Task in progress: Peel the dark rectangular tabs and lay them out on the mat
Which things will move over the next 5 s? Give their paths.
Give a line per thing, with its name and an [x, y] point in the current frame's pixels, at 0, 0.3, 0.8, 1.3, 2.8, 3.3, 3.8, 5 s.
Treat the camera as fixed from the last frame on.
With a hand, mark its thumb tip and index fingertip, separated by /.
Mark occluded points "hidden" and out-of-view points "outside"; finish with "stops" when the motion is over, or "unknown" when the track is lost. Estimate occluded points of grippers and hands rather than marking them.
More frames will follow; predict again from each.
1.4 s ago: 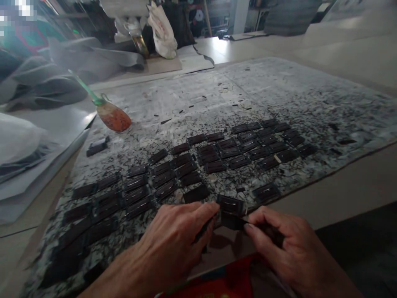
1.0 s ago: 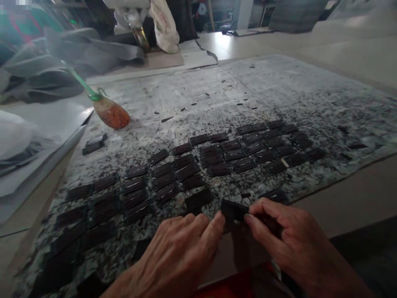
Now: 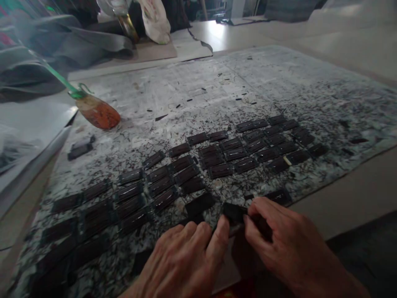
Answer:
left hand: [209, 253]/[227, 222] [209, 246]/[223, 220] [215, 258]/[234, 219] [210, 252]/[231, 217] [209, 245]/[229, 213] [209, 242]/[230, 214] [210, 243]/[229, 213] [205, 249]/[228, 223]
right hand: [250, 217]/[253, 227] [251, 217]/[253, 228] [250, 216]/[251, 227] [251, 216]/[253, 228] [257, 253]/[241, 225] [256, 249]/[241, 221] [267, 251]/[252, 229] [252, 243]/[240, 223]

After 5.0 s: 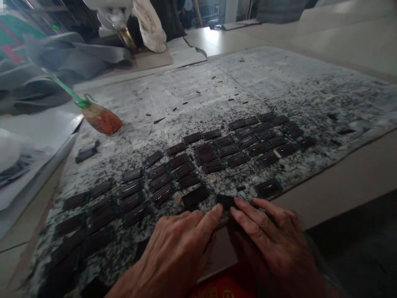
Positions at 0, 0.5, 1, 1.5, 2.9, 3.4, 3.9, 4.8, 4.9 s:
dark rectangular tab: [227, 201] [230, 202] [231, 204] [230, 202] [230, 203] [238, 190] [238, 194] [238, 204] [238, 204]
dark rectangular tab: [269, 189] [269, 189] [269, 189] [269, 189] [269, 189] [269, 189] [269, 189] [251, 186] [250, 186]
bunch of black fabric pieces: hidden [202, 237] [204, 246] hidden hidden hidden hidden [229, 213] [227, 215]
left hand: [201, 238]/[222, 213] [209, 224]/[219, 223] [210, 230]/[221, 216] [217, 223]/[228, 208] unknown
right hand: [242, 229]/[232, 212] [252, 232]/[242, 216] [263, 220]/[254, 211] [253, 219]/[242, 212] [259, 232]/[249, 233] [252, 229]/[246, 230] [308, 232]/[305, 226] [271, 192]/[262, 187] [270, 191]/[262, 187]

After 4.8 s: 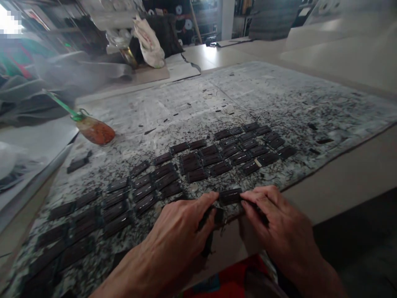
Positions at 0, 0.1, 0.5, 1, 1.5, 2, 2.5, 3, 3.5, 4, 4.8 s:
dark rectangular tab: [218, 214] [217, 214] [207, 212] stops
bunch of black fabric pieces: [207, 223] [204, 226] [199, 227] [190, 232] [187, 251] [192, 266] [208, 258] hidden hidden hidden hidden
left hand: [212, 211]/[220, 201] [211, 209]/[218, 197] [206, 195]/[213, 186] [197, 198]/[204, 196] [197, 232]/[206, 222] [209, 266]/[213, 290] [207, 241]/[221, 235] [218, 252]/[229, 210] [212, 244]/[227, 206] [209, 237]/[223, 199] [212, 233]/[225, 200]
right hand: [248, 202]/[241, 197] [246, 201]/[241, 197] [249, 201]/[248, 200] [215, 249]/[214, 240] [220, 241]/[221, 243] [225, 268]/[228, 278] [246, 199]/[245, 203] [237, 196]/[237, 201] [236, 194]/[237, 200] [246, 182]/[244, 187] [248, 186]/[244, 185]

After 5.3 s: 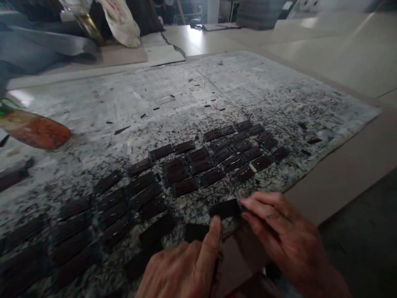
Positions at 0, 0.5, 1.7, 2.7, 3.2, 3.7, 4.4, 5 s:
right hand: [252, 214]/[243, 205] [245, 215]/[235, 210] [227, 204]/[222, 207] [248, 226]/[233, 217] [264, 224]/[246, 220] [254, 223]/[239, 218] [242, 219]/[233, 219] [238, 237]/[230, 218]

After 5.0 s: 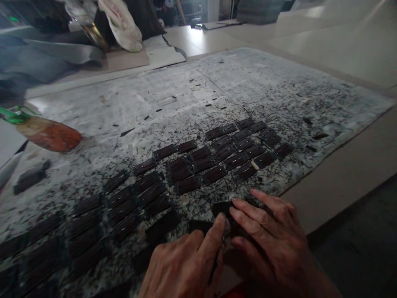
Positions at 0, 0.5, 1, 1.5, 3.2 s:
left hand: [214, 252]/[224, 217] [213, 247]/[221, 206] [206, 250]/[214, 214] [208, 249]/[212, 213] [193, 254]/[199, 232]

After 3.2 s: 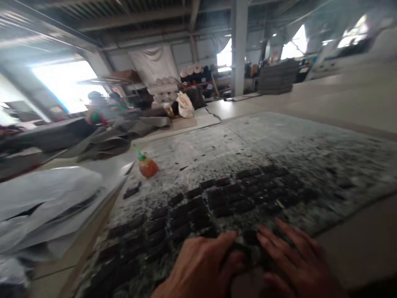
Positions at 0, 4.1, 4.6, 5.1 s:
bunch of black fabric pieces: hidden hidden [211, 275] [263, 223]

